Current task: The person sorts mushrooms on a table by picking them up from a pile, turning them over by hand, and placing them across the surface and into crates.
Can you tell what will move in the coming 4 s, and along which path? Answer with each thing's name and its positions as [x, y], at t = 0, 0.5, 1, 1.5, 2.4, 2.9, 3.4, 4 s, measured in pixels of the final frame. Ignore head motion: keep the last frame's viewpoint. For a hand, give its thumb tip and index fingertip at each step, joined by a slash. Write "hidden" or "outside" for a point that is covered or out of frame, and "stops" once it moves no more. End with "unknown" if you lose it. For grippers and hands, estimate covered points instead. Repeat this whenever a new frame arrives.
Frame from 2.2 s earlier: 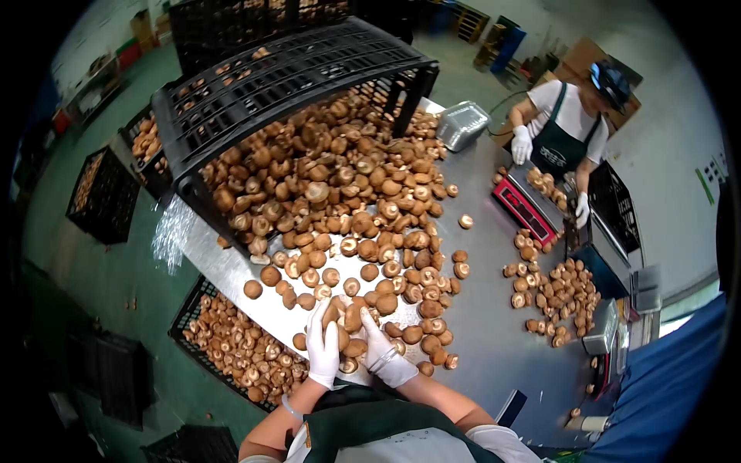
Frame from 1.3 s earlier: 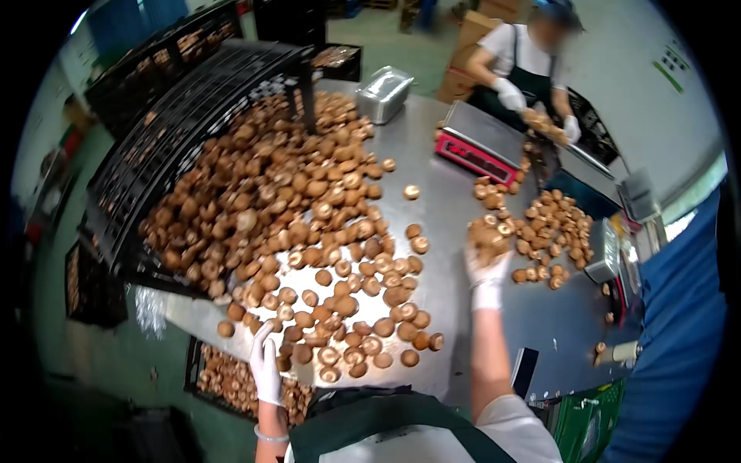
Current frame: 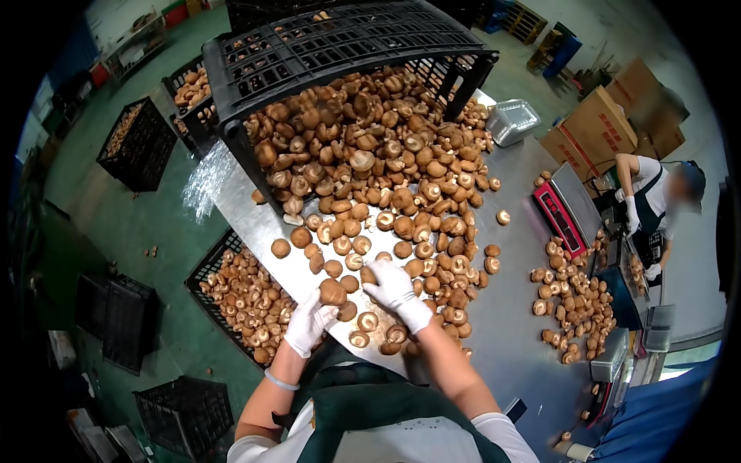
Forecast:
round brown mushroom: hidden [320, 309] [334, 294] [329, 314] [372, 328] [376, 288] [364, 265] [421, 300]
small brown mushroom: [353, 262] [353, 262] [353, 262] [353, 262] [319, 259] hidden hidden hidden
left hand: [313, 290]/[325, 286] [285, 295]/[278, 284] [321, 292]/[338, 285] [316, 318]/[315, 298] [319, 270]/[310, 251] [267, 277]/[259, 267] [264, 244]/[284, 244] [352, 298]/[350, 273]
right hand: [367, 285]/[368, 263] [399, 270]/[400, 267] [417, 261]/[380, 260] [347, 306]/[325, 300] [376, 310]/[360, 316] [366, 266]/[361, 272] [352, 246]/[350, 233] [447, 274]/[423, 267]

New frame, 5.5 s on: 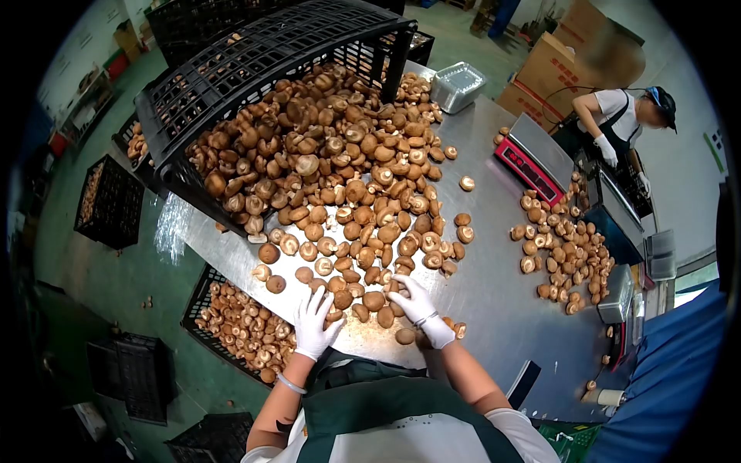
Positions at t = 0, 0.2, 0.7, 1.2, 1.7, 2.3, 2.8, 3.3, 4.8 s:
brown mushroom with white stem: [386, 316] [386, 316] [389, 314] [297, 286] hidden hidden hidden hidden hidden
bunch of brown mushrooms: hidden hidden hidden hidden hidden hidden hidden [375, 277] [328, 271]
left hand: [343, 322]/[331, 295] [356, 330]/[345, 299] [388, 325]/[390, 301] [278, 286]/[300, 276] [264, 316]/[250, 300] [376, 323]/[381, 303] [352, 328]/[350, 311] [314, 326]/[307, 310] [287, 306]/[279, 292]
right hand: [389, 296]/[392, 276] [407, 296]/[403, 283] [411, 315]/[411, 296] [405, 303]/[400, 283] [423, 347]/[425, 326] [397, 260]/[397, 231] [390, 289]/[380, 269] [370, 284]/[365, 260] [330, 265]/[323, 263]

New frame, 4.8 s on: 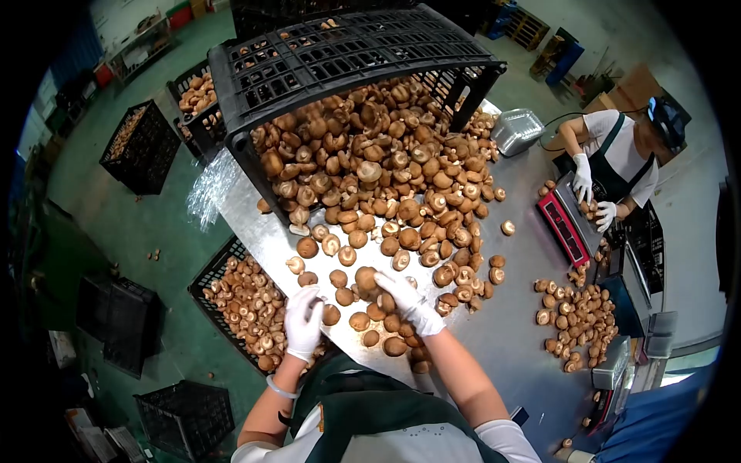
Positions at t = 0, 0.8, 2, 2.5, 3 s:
bunch of brown mushrooms: [368, 281] [544, 289] hidden hidden hidden
round brown mushroom: hidden [365, 322] [365, 322] [365, 322] [339, 317]
left hand: [320, 306]/[316, 291] [327, 314]/[323, 298] [344, 322]/[344, 305] [304, 311]/[301, 294] [340, 315]/[343, 303]
right hand: [373, 277]/[364, 272] [566, 290]/[555, 282] [415, 306]/[399, 322] [453, 303]/[422, 303] [425, 341]/[418, 312]

